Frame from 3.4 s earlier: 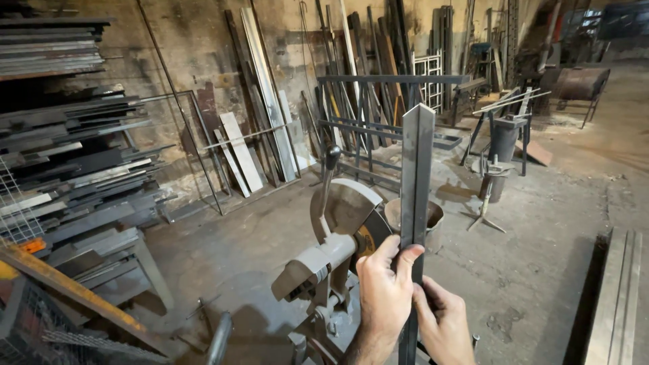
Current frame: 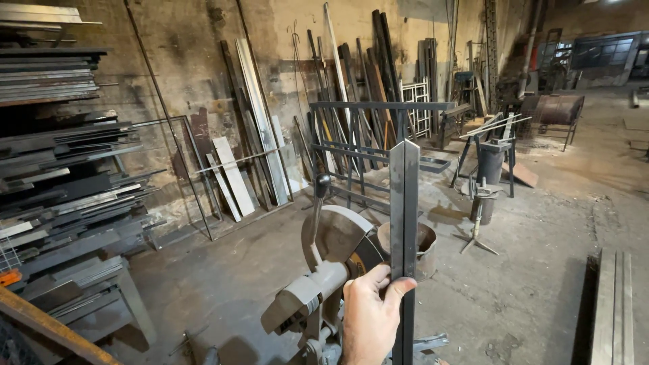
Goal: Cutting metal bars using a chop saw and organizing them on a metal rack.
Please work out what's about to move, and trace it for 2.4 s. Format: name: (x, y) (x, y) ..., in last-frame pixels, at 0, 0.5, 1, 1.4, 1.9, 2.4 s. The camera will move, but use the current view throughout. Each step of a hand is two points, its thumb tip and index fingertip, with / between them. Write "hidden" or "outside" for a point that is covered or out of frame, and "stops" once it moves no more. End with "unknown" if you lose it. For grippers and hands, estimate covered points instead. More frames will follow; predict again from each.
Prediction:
dark steel angle bar with mitred tip: (404, 259) (404, 260) (408, 258) (425, 269) (326, 314) outside
left hand: (411, 280)/(403, 281) (411, 280)/(401, 285) (415, 278)/(405, 282) (418, 292)/(421, 301) (311, 335)/(321, 319) outside

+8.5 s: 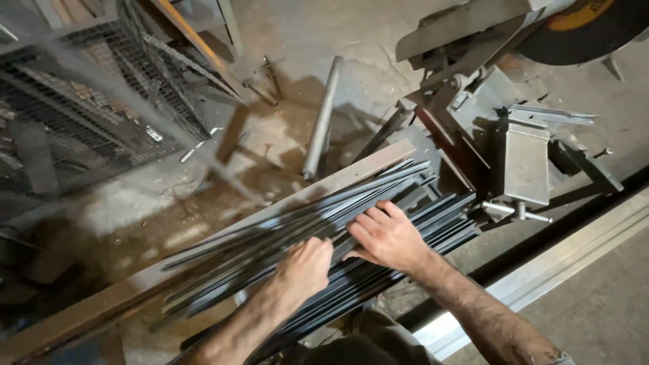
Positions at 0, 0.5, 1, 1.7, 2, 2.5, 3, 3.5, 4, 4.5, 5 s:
dark steel angle bar with mitred tip: (292, 215) (292, 215) (292, 215) (292, 215) (292, 215) (292, 215) (307, 217) (312, 233) (314, 239) (320, 233) (320, 233)
bunch of cut steel angle bars: (304, 235) (325, 232) (327, 227) (323, 233) (318, 235) (309, 241) (307, 237) (304, 240) (311, 240) (189, 326) (189, 326)
long thin steel bar: (44, 352) (44, 352) (44, 352) (44, 352) (44, 352) (44, 352) (44, 352) (44, 352) (44, 352) (143, 300) (114, 334)
left hand: (316, 263)/(319, 258) (363, 241)/(365, 237) (360, 253)/(349, 243) (360, 248)/(351, 241) (357, 252)/(346, 246) (298, 264)/(294, 276) (280, 271)/(265, 238) (282, 271)/(268, 238) (256, 284)/(232, 257) (141, 314)/(131, 312) (128, 325)/(125, 319)
right hand: (350, 259)/(353, 228) (389, 236)/(398, 211) (386, 240)/(397, 219) (383, 237)/(393, 217) (381, 238)/(387, 217) (359, 243)/(365, 229) (350, 241)/(329, 198) (352, 239)/(330, 203) (366, 210)/(369, 183) (380, 200)/(385, 185) (373, 198)/(382, 183)

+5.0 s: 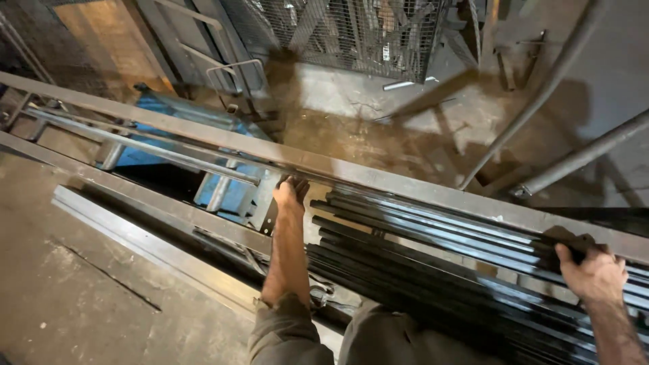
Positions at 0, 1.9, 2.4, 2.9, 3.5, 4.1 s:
bunch of cut steel angle bars: (467, 238) (467, 238) (467, 238) (467, 238) (453, 224) (442, 220)
long thin steel bar: (284, 174) (208, 130) (248, 160) (244, 159) (370, 170) (386, 177)
left hand: (292, 176)/(292, 171) (203, 130)/(213, 135) (254, 154)/(247, 139) (246, 161)/(243, 150) (370, 185)/(368, 178) (406, 223)/(423, 188)

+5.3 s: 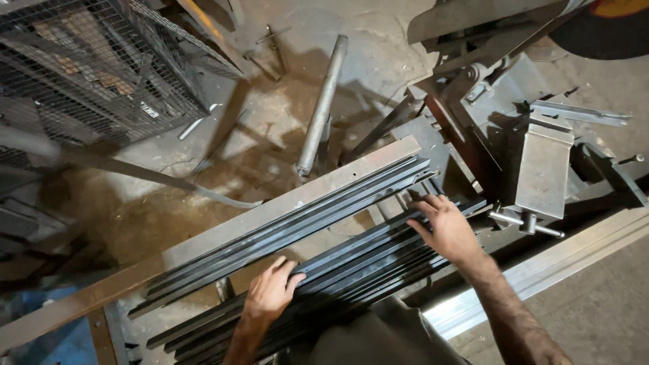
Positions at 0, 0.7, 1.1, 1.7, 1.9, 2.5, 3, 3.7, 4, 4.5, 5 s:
slim grey steel bar: (319, 262) (324, 253) (432, 239) (522, 87) (477, 82) (438, 87) (452, 98) (510, 103) (517, 100) (521, 104) (528, 106)
left hand: (301, 274)/(292, 266) (297, 272)/(288, 259) (365, 260)/(367, 249) (505, 99)/(508, 92) (438, 91)/(442, 83) (420, 96)/(422, 90) (462, 119)/(460, 107) (533, 132)/(531, 123) (542, 130)/(548, 128) (546, 132)/(545, 128) (548, 131)/(544, 128)
right hand: (405, 224)/(411, 206) (380, 233)/(380, 220) (495, 221)/(490, 220) (645, 146)/outside (579, 119)/(580, 112) (598, 274)/(604, 271) (635, 257)/(635, 255) outside/(648, 271) (644, 267)/(641, 271) (636, 269)/(631, 270) (629, 265)/(622, 264)

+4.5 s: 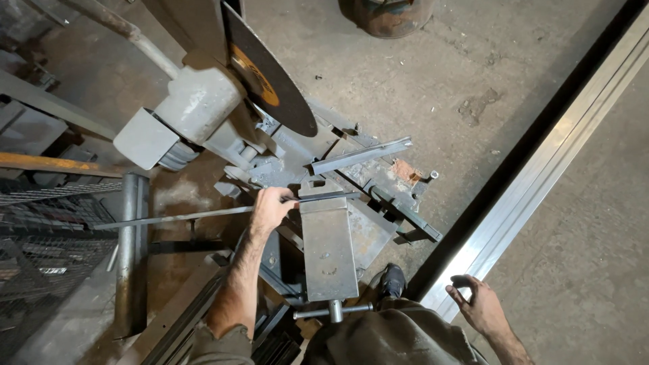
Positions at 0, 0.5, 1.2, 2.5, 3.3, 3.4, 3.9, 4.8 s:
slim grey steel bar: (228, 211) (238, 207) (246, 201) (268, 196) (274, 192) (273, 192) (265, 195) (256, 198)
left hand: (295, 202)/(296, 196) (301, 197)/(299, 193) (303, 196)/(296, 191) (366, 191)/(368, 179) (365, 186)/(370, 180) (366, 186)/(370, 180) (368, 189)/(370, 182) (364, 185)/(369, 180)
right hand: (445, 288)/(454, 281) (442, 284)/(448, 277) (403, 287)/(405, 273) (374, 190)/(364, 195) (361, 300)/(378, 285) (359, 303)/(376, 291) (348, 316)/(371, 296) (355, 295)/(335, 305)

